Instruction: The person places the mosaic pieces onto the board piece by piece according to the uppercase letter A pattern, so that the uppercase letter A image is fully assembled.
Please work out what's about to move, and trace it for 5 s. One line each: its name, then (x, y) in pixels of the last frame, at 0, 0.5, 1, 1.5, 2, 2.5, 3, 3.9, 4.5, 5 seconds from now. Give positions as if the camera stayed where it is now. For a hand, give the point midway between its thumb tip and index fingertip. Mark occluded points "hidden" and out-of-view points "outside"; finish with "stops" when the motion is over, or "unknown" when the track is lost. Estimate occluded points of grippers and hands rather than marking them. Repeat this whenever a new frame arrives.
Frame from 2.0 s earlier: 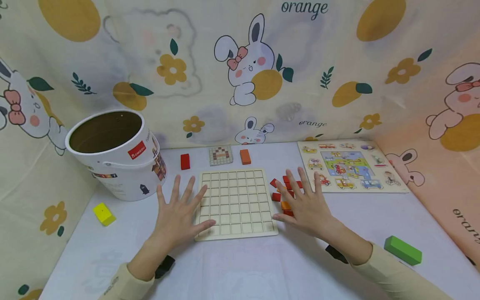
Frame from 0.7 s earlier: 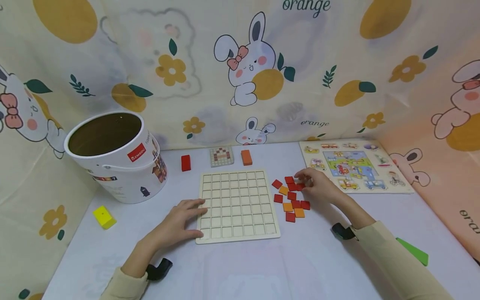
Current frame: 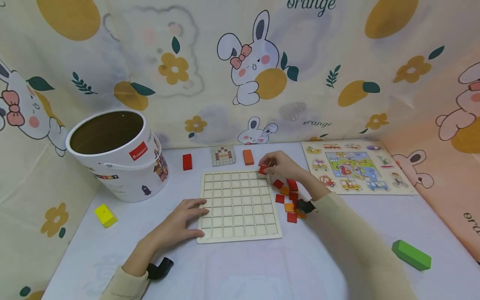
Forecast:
red mosaic tile: (263, 170) (235, 175) stops
red mosaic tile: (291, 181) (291, 181) (291, 181) (291, 181) (292, 180) (284, 177) (228, 183) stops
right hand: (267, 169) (239, 173) (239, 175) (271, 172) (293, 179) (282, 176) (231, 181) (231, 178) (289, 183) (294, 191)

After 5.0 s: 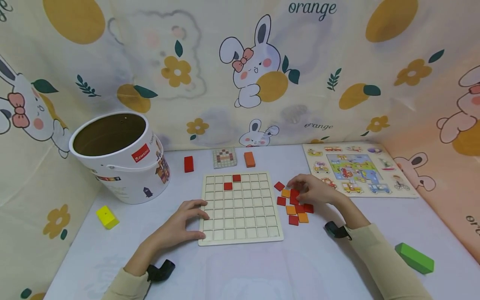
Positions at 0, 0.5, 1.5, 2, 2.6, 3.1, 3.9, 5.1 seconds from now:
red mosaic tile: (295, 193) (297, 194) (246, 184) stops
red mosaic tile: (279, 186) (279, 186) (279, 186) (279, 186) (279, 186) (279, 186) (258, 180) (218, 195)
right hand: (296, 193) (296, 192) (247, 182) (249, 183) (281, 182) (282, 186) (261, 180) (224, 189)

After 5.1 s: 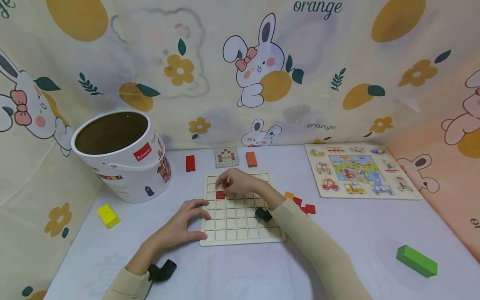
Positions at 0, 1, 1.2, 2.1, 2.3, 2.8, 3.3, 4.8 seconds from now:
red mosaic tile: (311, 209) (310, 209) (311, 210) (230, 198) (220, 201) stops
right hand: (226, 189) (311, 208) (312, 209) (236, 196) (225, 198) (224, 201) (259, 189) (297, 198)

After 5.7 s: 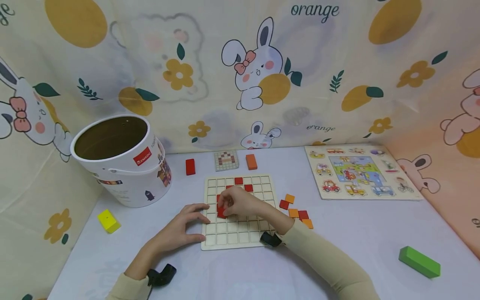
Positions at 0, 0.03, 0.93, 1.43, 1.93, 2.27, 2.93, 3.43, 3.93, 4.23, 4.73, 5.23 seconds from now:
red mosaic tile: (303, 214) (303, 214) (303, 214) (303, 214) (303, 214) (303, 213) (273, 196) (260, 195) stops
right hand: (227, 212) (227, 212) (232, 228) (239, 226) (305, 209) (306, 214) (278, 196) (263, 192) (263, 194) (277, 193) (286, 204) (287, 205)

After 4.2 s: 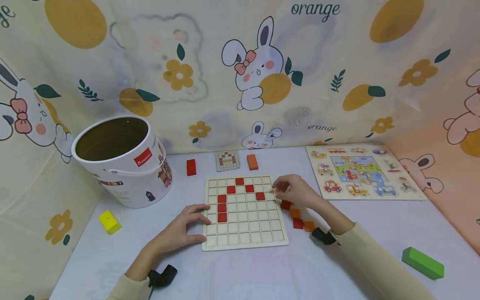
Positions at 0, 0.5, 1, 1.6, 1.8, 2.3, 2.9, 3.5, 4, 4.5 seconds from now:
red mosaic tile: (286, 205) (285, 205) (286, 205) (270, 198) (261, 201) (262, 205) stops
red mosaic tile: (298, 223) (298, 223) (298, 223) (298, 223) (298, 223) (298, 223) (298, 223) (297, 226) (298, 225) (269, 212)
right hand: (278, 194) (287, 205) (288, 205) (273, 196) (265, 198) (264, 203) (289, 212) (299, 226) (298, 226) (270, 213)

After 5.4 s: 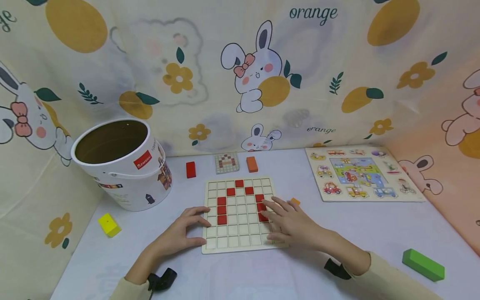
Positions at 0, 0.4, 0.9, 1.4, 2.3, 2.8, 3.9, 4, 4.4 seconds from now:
orange mosaic tile: (295, 202) (294, 202) (294, 203) (296, 203) (299, 204) (251, 198) (232, 209) stops
right hand: (269, 224) (285, 207) (295, 201) (298, 203) (298, 203) (255, 196) (237, 204) (244, 200) (294, 210)

